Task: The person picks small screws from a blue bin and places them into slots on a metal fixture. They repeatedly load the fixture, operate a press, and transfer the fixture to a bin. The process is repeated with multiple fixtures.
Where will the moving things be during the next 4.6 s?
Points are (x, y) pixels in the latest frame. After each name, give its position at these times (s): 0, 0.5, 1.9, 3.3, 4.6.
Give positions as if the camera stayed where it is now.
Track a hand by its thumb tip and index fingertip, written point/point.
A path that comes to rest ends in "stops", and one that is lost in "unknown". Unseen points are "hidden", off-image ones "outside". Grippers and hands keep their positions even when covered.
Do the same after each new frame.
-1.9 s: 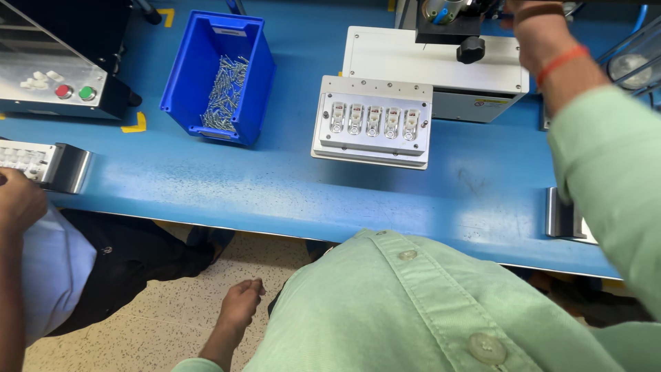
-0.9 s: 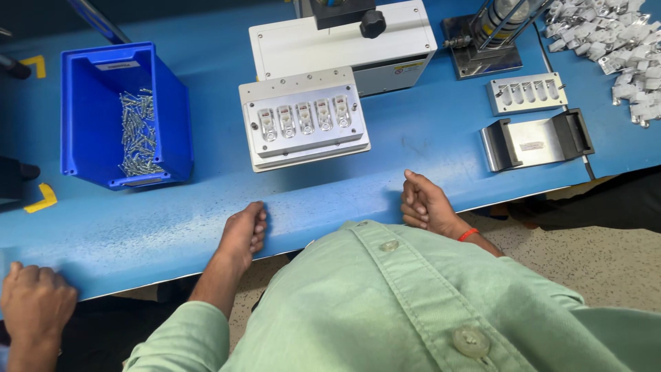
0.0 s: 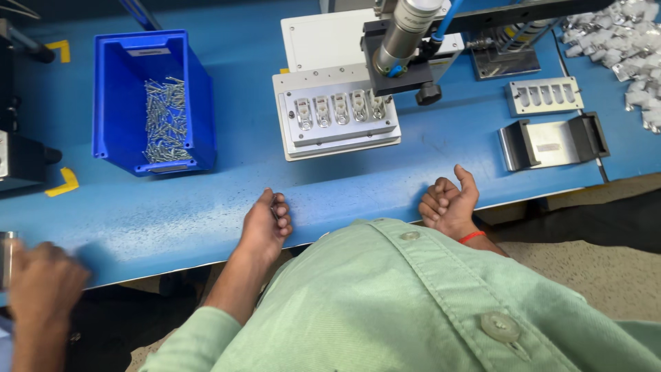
empty five-slot metal fixture: hidden hidden hidden (215, 206) (472, 128)
handful of small screws: hidden (272, 154) (282, 115) (244, 250) (262, 213)
left hand: (269, 190)/(279, 202) (248, 123)/(268, 122) (249, 77)/(280, 75) (225, 220)/(242, 211) (251, 187)/(266, 180)
right hand: (453, 164)/(441, 190) (373, 168)/(373, 165) (305, 132)/(314, 115) (247, 239)/(256, 213) (477, 153)/(497, 132)

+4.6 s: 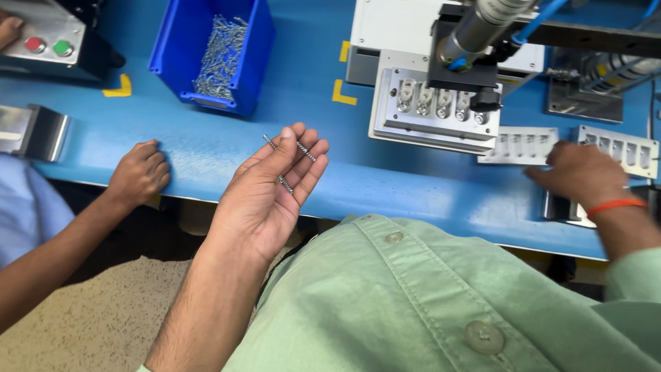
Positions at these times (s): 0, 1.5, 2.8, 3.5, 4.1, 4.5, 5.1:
empty five-slot metal fixture: (518, 146) (553, 143) stops
handful of small screws: (290, 161) (366, 122) (396, 137) (398, 129) (335, 161) (303, 178) (353, 129)
left hand: (288, 132)/(302, 131) (377, 109)/(390, 116) (409, 103)/(441, 117) (397, 139)/(404, 143) (338, 139)/(340, 140) (310, 167)/(321, 153) (349, 130)/(360, 130)
right hand: (514, 173)/(543, 158) (507, 93)/(516, 89) (515, 86)/(521, 83) (429, 129)/(425, 113) (404, 87)/(405, 80) (404, 79)/(410, 76) (362, 132)/(357, 119)

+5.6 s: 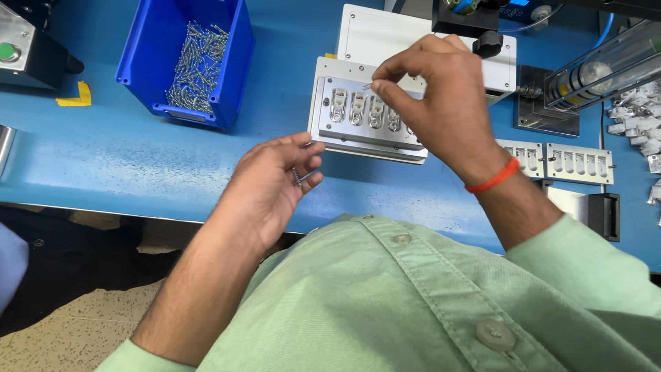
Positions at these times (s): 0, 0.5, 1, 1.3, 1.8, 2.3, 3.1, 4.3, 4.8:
metal fixture loaded with white parts: (375, 113) (375, 113) (375, 113) (375, 113) (375, 113) (375, 113) (378, 99) (216, 18) (224, 0)
handful of small screws: (306, 170) (290, 167) (336, 132) (342, 130) hidden hidden hidden hidden hidden
left hand: (309, 147)/(316, 136) (295, 169)/(287, 118) (339, 133)/(334, 23) (340, 131)/(352, 23) (304, 149)/(257, 74) (239, 201)/(239, 187) (212, 353)/(214, 348) (206, 343)/(209, 338) (186, 165)/(186, 154)
right hand: (372, 88)/(376, 81) (355, 106)/(357, 90) (344, 134)/(339, 123) (350, 132)/(345, 123) (358, 82)/(363, 79) (353, 125)/(358, 70) (366, 137)/(361, 70) (206, 54)/(209, 11) (203, 29)/outside

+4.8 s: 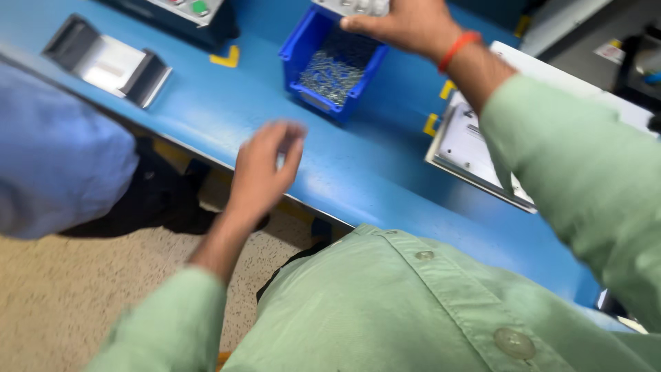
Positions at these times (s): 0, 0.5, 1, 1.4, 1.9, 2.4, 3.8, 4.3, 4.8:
metal fixture loaded with white parts: (362, 6) outside stops
handful of small screws: hidden hidden (303, 51) (315, 54) (316, 54) (320, 66) (321, 63) (316, 70) (315, 70)
left hand: (296, 147)/(298, 137) (325, 86)/(325, 64) (301, 44)/(306, 34) (309, 39)/(329, 30) (322, 28)/(330, 26) (328, 57)/(331, 62) (326, 54)/(332, 54) (326, 55)/(328, 54) (327, 48)/(323, 54)
right hand: (351, 30)/(363, 2) (485, 234)/(483, 223) (488, 254)/(513, 233) (488, 250)/(511, 233) stops

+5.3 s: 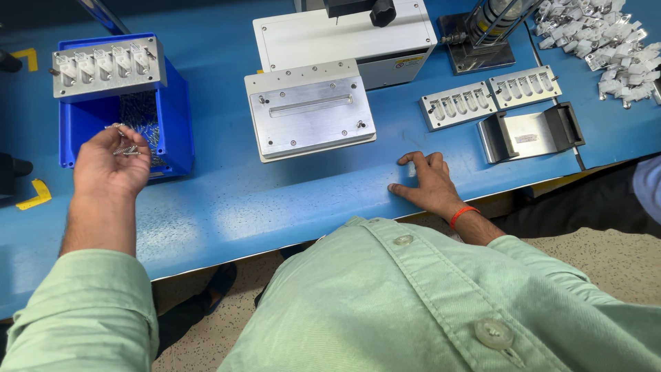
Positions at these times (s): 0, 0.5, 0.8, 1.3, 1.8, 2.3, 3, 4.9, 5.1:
metal fixture loaded with white parts: hidden hidden hidden hidden hidden outside (545, 128) (322, 111) (322, 111)
handful of small screws: (125, 145) (128, 143) (121, 137) (226, 209) hidden hidden hidden hidden hidden
left hand: (113, 126)/(115, 126) (117, 119)/(123, 118) (88, 126)/(110, 104) (214, 186)/(224, 197) (312, 200)/(309, 223) (315, 201)/(316, 224) (308, 205)/(310, 224) stops
right hand: (392, 191)/(403, 162) (391, 191)/(401, 163) (392, 191)/(402, 163) (400, 192)/(405, 167) (410, 189)/(410, 169) (422, 185)/(417, 168) (545, 154)/(532, 105) outside (444, 21)/(439, 11)

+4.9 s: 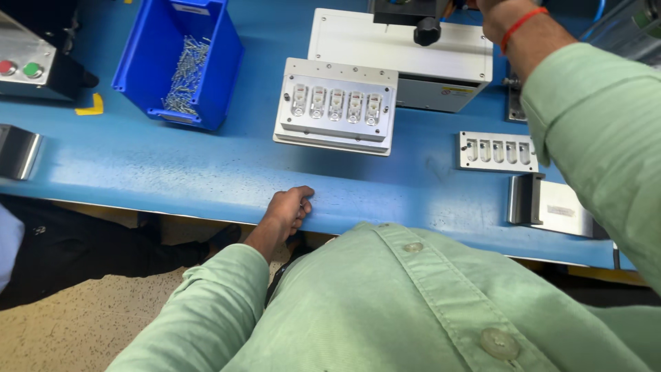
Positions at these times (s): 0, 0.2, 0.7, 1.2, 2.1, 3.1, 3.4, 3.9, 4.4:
empty five-slot metal fixture: (498, 152) (498, 152) (498, 152) (545, 148) (570, 141) stops
handful of small screws: hidden hidden hidden hidden hidden hidden hidden (316, 207) (266, 201)
left hand: (311, 191)/(305, 208) (312, 188)/(305, 206) (317, 186)/(310, 205) (316, 188)/(309, 206) (313, 183)/(304, 203) (319, 183)/(307, 201) (319, 182)/(307, 199) (317, 184)/(325, 204) (266, 178)/(277, 172)
right hand: (487, 1)/outside (497, 50)/(494, 38) (530, 121)/(570, 114) (497, 144)/(528, 123) (410, 190)/(447, 159) (415, 187)/(446, 161) (414, 186)/(449, 159) (404, 202)/(436, 161) (404, 202)/(439, 160)

